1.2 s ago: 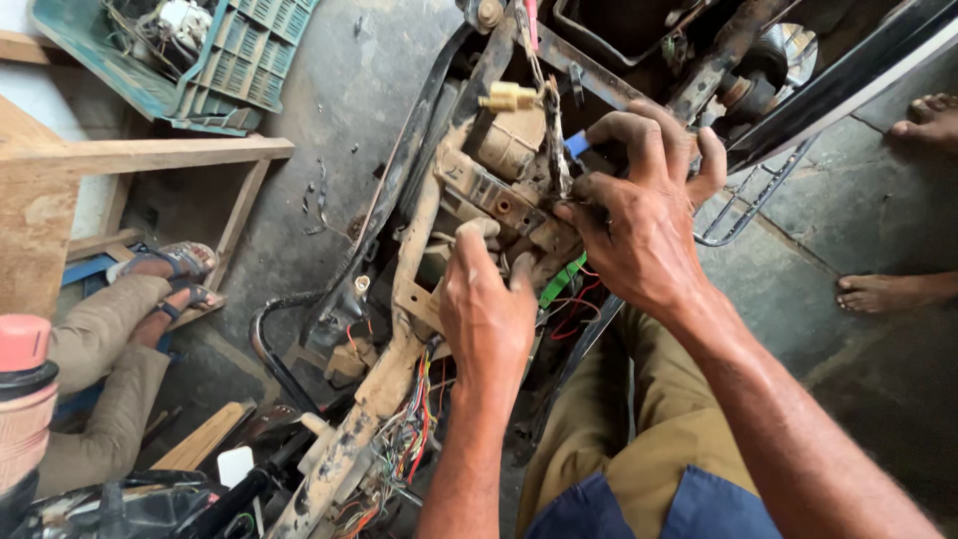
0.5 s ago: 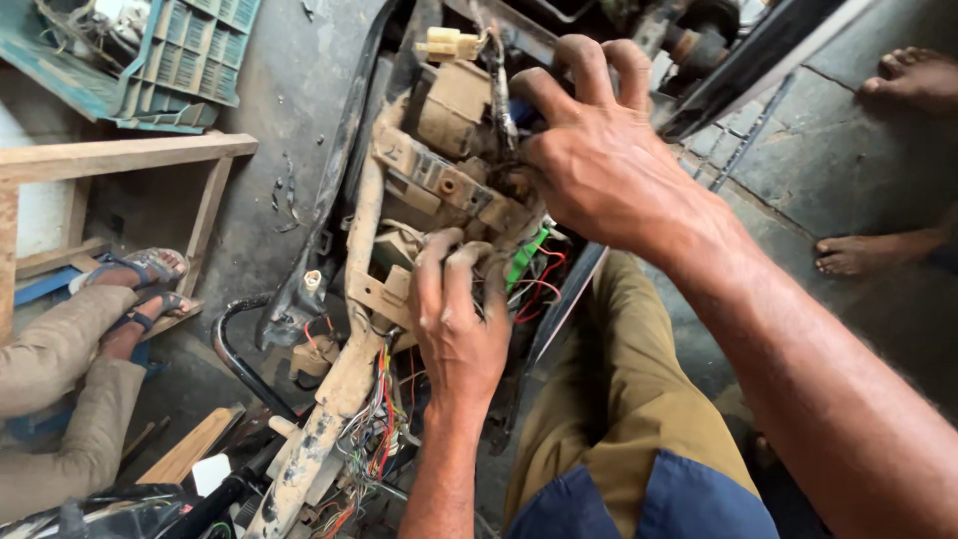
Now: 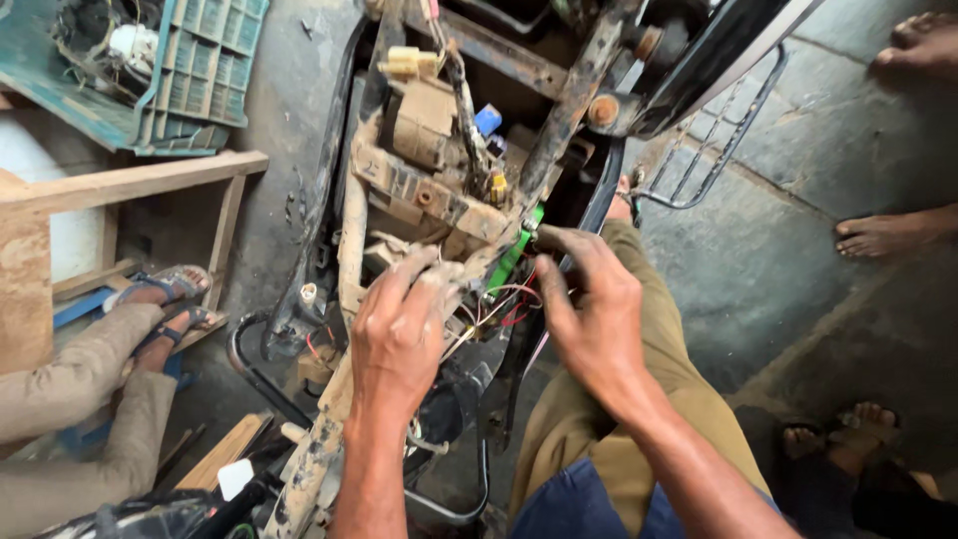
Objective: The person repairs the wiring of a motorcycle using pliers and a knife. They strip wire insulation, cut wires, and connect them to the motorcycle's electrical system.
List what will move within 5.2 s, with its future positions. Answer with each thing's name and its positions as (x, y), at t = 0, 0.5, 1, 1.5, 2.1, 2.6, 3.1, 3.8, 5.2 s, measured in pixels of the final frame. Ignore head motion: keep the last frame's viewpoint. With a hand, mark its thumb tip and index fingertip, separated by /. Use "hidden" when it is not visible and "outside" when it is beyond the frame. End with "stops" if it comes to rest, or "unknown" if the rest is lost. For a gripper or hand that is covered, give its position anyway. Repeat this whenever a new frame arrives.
thin dusty motorcycle wires: (482, 304) (458, 279) (462, 283) (467, 284) (464, 289) (461, 289) (469, 295) (465, 292) (467, 273)
left hand: (440, 293)/(445, 267) (451, 285)/(438, 269) (436, 279)/(430, 265) (461, 303)/(450, 295) (448, 301)/(448, 286) (436, 308)/(438, 287) (453, 266)/(453, 274) (443, 275)/(431, 273) (465, 297)/(461, 282)
right hand: (545, 245)/(551, 218) (481, 296)/(492, 268) (485, 295)/(488, 277) (489, 303)/(486, 281) (478, 308)/(482, 285) (468, 307)/(482, 294) (477, 298)/(493, 291) (469, 296)/(485, 294) (487, 305)/(490, 277)

